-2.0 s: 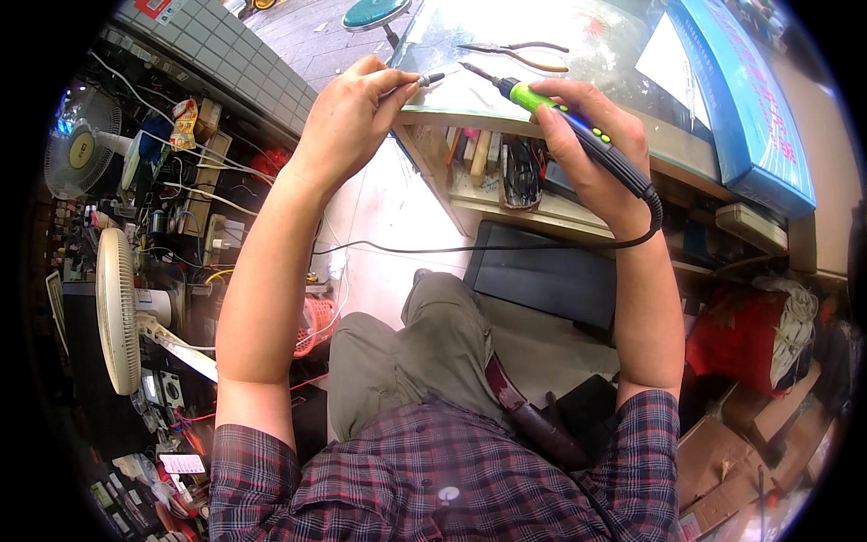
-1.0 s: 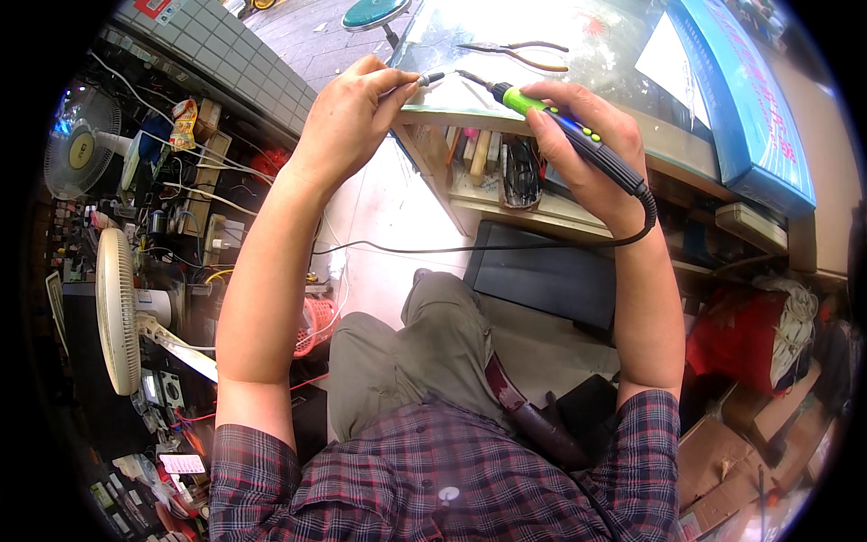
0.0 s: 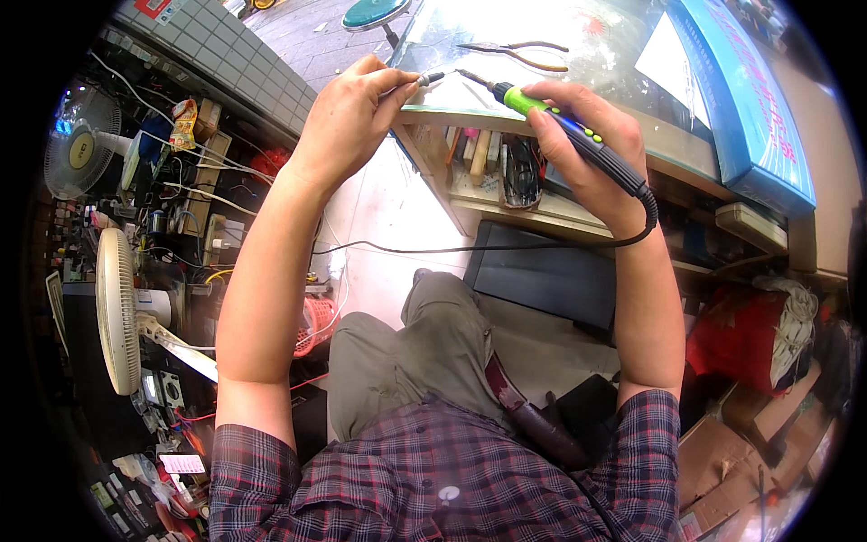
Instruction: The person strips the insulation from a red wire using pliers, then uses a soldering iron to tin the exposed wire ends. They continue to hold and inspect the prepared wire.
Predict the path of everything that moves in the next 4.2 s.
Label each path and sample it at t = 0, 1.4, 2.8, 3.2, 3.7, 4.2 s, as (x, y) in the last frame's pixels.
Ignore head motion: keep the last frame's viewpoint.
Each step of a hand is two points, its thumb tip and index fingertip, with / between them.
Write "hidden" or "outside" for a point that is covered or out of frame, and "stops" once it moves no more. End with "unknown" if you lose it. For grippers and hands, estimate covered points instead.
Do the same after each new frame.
green and black soldering iron: (554, 118) (561, 102) stops
right hand: (533, 118)/(533, 93) (537, 100)/(532, 78) (541, 88)/(532, 73) stops

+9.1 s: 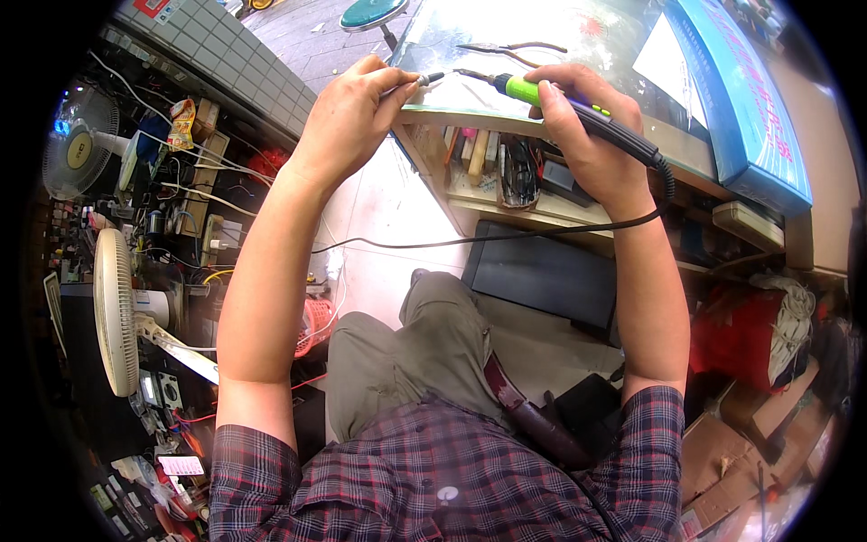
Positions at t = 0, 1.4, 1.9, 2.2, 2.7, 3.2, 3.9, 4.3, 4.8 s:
green and black soldering iron: (559, 102) (576, 101) stops
slim metal probe with dark tip: (420, 81) (420, 81) (421, 81) (420, 81) (421, 82) (422, 83) (421, 82) (411, 89) (406, 131)
left hand: (410, 87)/(411, 76) (411, 87)/(412, 76) (411, 86)/(412, 77) (411, 87)/(412, 76) (410, 87)/(412, 78) (409, 89)/(413, 79) (409, 89)/(413, 78) (402, 97)/(406, 82) (387, 147)/(393, 130)
right hand: (545, 90)/(531, 77) (564, 84)/(547, 74) (567, 82)/(550, 70) (568, 82)/(551, 71) (570, 84)/(552, 74) (571, 85)/(555, 75) (574, 81)/(556, 71) stops

